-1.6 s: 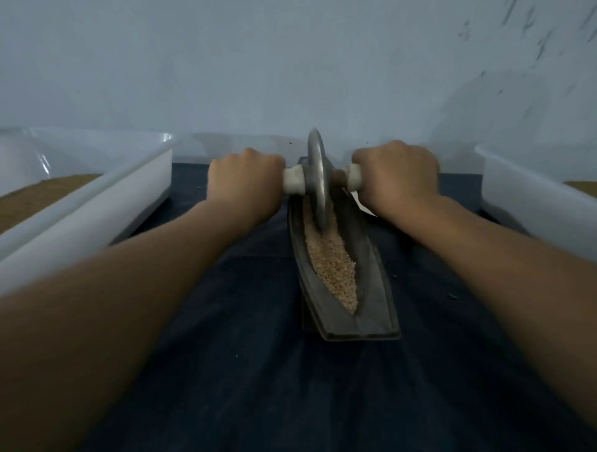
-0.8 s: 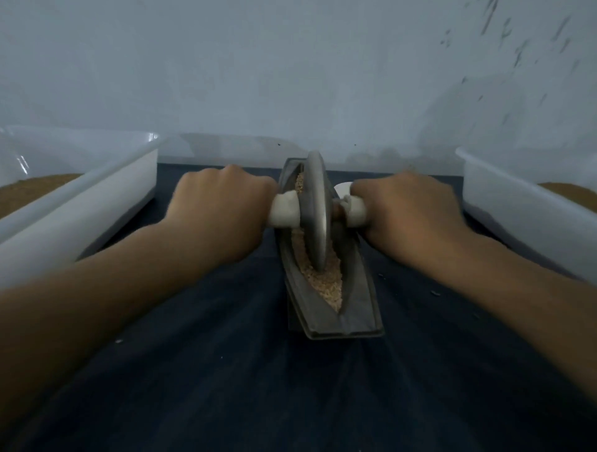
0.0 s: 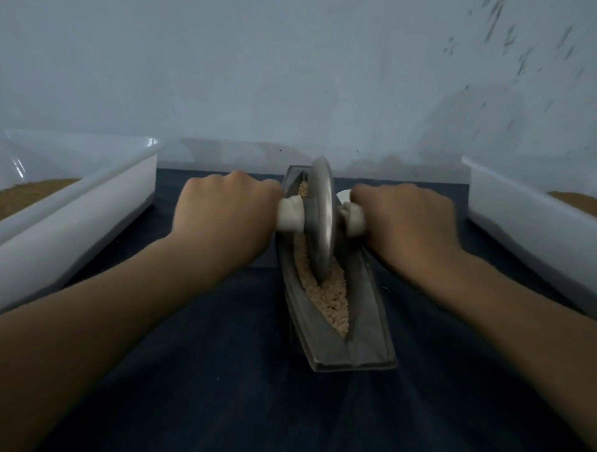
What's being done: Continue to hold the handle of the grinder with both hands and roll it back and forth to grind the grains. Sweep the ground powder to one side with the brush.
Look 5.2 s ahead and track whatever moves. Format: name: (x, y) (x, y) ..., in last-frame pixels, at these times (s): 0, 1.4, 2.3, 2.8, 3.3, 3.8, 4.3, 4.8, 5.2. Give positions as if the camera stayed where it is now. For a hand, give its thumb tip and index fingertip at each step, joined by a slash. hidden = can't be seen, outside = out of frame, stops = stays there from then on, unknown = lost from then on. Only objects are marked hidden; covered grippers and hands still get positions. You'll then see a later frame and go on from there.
metal grinding wheel with white handles: (321, 217) (313, 196) (319, 207) (319, 225) (318, 223) (314, 216) (305, 180) (300, 181) (290, 175)
left hand: (253, 210)/(257, 201) (263, 202)/(263, 193) (253, 206)/(257, 201) (254, 215)/(259, 210) (248, 224)/(250, 216) (253, 219)/(255, 213) (260, 182)/(262, 179) (260, 194)/(254, 196) (272, 198)/(261, 199)
right hand: (364, 213)/(364, 205) (358, 207)/(353, 197) (368, 210)/(367, 199) (371, 220)/(366, 206) (375, 234)/(365, 216) (369, 227)/(363, 214) (354, 173)/(345, 172) (385, 182)/(385, 119) (378, 207)/(402, 212)

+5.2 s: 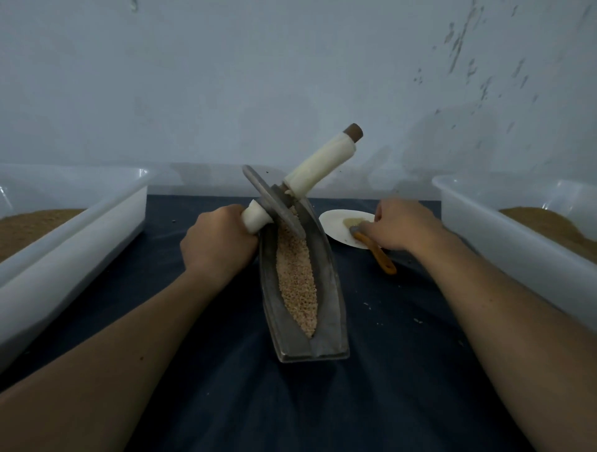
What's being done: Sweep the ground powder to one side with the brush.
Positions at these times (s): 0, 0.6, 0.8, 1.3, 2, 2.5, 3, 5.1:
metal grinding wheel with white handles: (275, 201) (243, 180) (234, 176) (231, 175) (221, 171) (224, 171) (230, 172) (242, 177)
orange-handled brush: (370, 243) (367, 190) (333, 175) (311, 183) (301, 202) (306, 202) (303, 199) (293, 224)
left hand: (259, 223)/(248, 225) (238, 223)/(231, 222) (237, 223)/(227, 222) (239, 223)/(226, 222) (234, 219)/(223, 218) (234, 220)/(224, 219) (237, 221)/(227, 220) (242, 226)/(233, 226)
right hand: (358, 228)/(380, 232) (372, 183)/(367, 183) (338, 170)/(339, 170) (316, 178)/(315, 176) (291, 204)/(295, 205) (300, 198)/(303, 208) (300, 192)/(304, 199) (262, 195)/(288, 215)

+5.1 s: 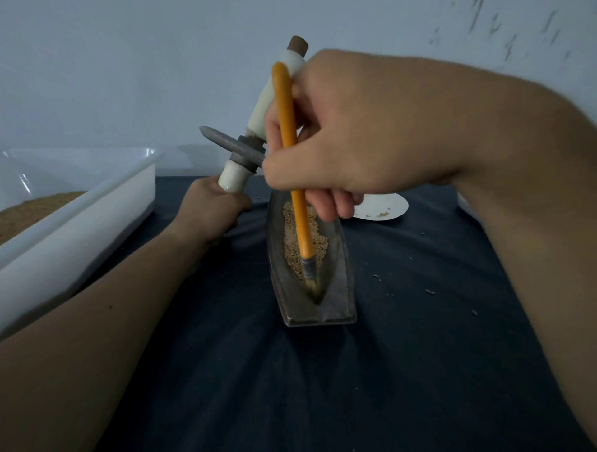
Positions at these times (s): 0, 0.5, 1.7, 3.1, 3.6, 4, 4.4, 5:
orange-handled brush: (297, 191) (314, 162) (306, 169) (310, 172) (305, 164) (306, 173) (321, 144) (374, 192)
right hand: (264, 161)/(292, 182) (298, 135)/(310, 149) (305, 139)/(311, 154) (310, 153)/(309, 163) (305, 155)/(305, 160) (308, 153)/(307, 164) (330, 120)/(328, 136) (374, 197)/(362, 194)

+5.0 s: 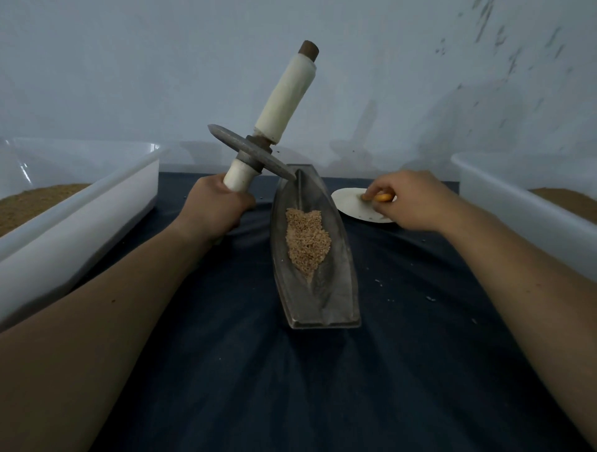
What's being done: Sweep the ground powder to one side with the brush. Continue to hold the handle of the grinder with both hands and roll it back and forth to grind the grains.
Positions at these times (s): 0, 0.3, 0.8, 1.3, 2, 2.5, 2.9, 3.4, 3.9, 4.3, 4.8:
metal grinding wheel with white handles: (254, 152) (253, 153) (255, 154) (257, 155) (313, 163) (314, 211) (317, 213) (311, 189) (319, 214) (311, 196) (294, 183)
orange-handled brush: (378, 198) (383, 214) (390, 227) (384, 227) (395, 248) stops
left hand: (252, 202)/(244, 199) (252, 202)/(246, 198) (252, 203)/(245, 199) (255, 204)/(247, 199) (262, 183)/(267, 175) (256, 233)/(264, 221) (266, 226)/(265, 217) (264, 185)/(266, 183) (254, 203)/(259, 201) (260, 199)/(264, 194) (254, 189)/(253, 184)
right hand: (377, 203)/(365, 198) (390, 231)/(367, 214) (412, 227)/(380, 231) (400, 225)/(376, 231) (373, 192)/(353, 158) (361, 244)/(359, 232) (355, 240)/(355, 230) (344, 206)/(340, 202) (354, 226)/(362, 220) (344, 209)/(349, 202) (339, 179)/(332, 171)

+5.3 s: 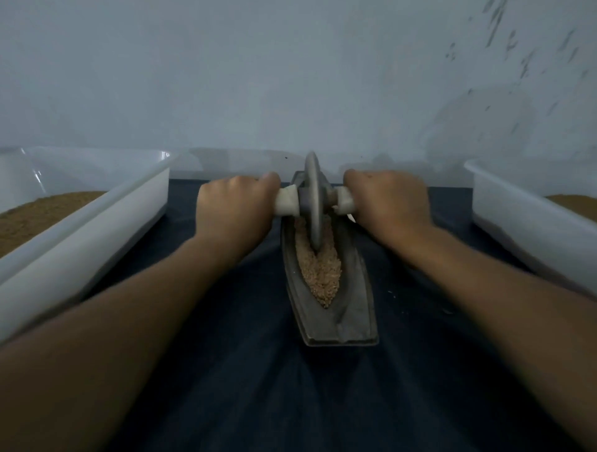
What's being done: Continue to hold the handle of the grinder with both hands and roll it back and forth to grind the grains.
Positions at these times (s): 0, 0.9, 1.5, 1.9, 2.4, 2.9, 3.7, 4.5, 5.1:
metal grinding wheel with white handles: (314, 200) (323, 229) (327, 234) (319, 210) (316, 195) (313, 191) (324, 228) (316, 195) (323, 200)
left hand: (264, 203)/(263, 199) (265, 248)/(266, 236) (261, 246)/(266, 237) (271, 215)/(276, 211) (270, 197)/(273, 193) (269, 191)/(267, 187) (266, 242)/(267, 231) (274, 197)/(268, 189) (270, 184)/(275, 188)
right hand: (357, 202)/(354, 195) (381, 255)/(377, 245) (384, 265)/(374, 249) (359, 222)/(364, 213) (352, 208)/(356, 203) (351, 191)/(354, 184) (375, 258)/(379, 249) (355, 199)/(358, 195) (353, 213)/(362, 202)

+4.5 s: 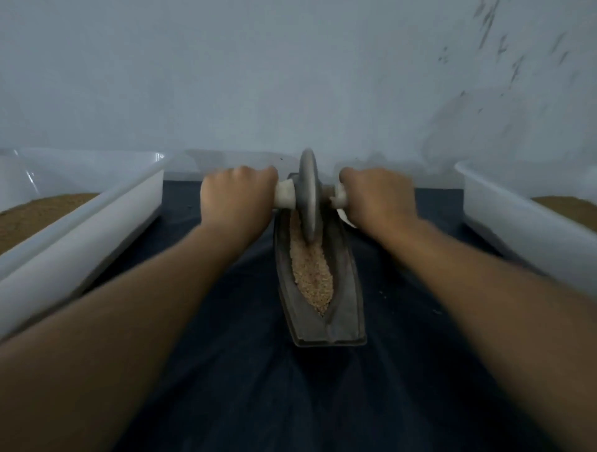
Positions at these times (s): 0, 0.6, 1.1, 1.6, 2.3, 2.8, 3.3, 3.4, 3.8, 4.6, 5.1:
metal grinding wheel with white handles: (309, 195) (316, 200) (310, 196) (313, 200) (307, 190) (304, 190) (309, 194) (309, 199) (311, 199) (305, 222) (306, 212)
left hand: (267, 197)/(262, 190) (264, 184)/(268, 188) (269, 195)/(267, 192) (264, 193)/(267, 192) (267, 202)/(271, 197) (267, 195)/(268, 190) (264, 191)/(265, 186) (264, 200)/(267, 195) (262, 196)/(263, 197) (256, 240)/(256, 232) (260, 225)/(263, 221)
right hand: (348, 199)/(351, 195) (346, 213)/(355, 202) (350, 208)/(353, 198) (352, 212)/(353, 204) (351, 202)/(348, 196) (350, 190)/(344, 185) (352, 198)/(349, 192) (353, 207)/(348, 201) (352, 203)/(352, 196) (365, 238)/(367, 228) (363, 228)/(357, 221)

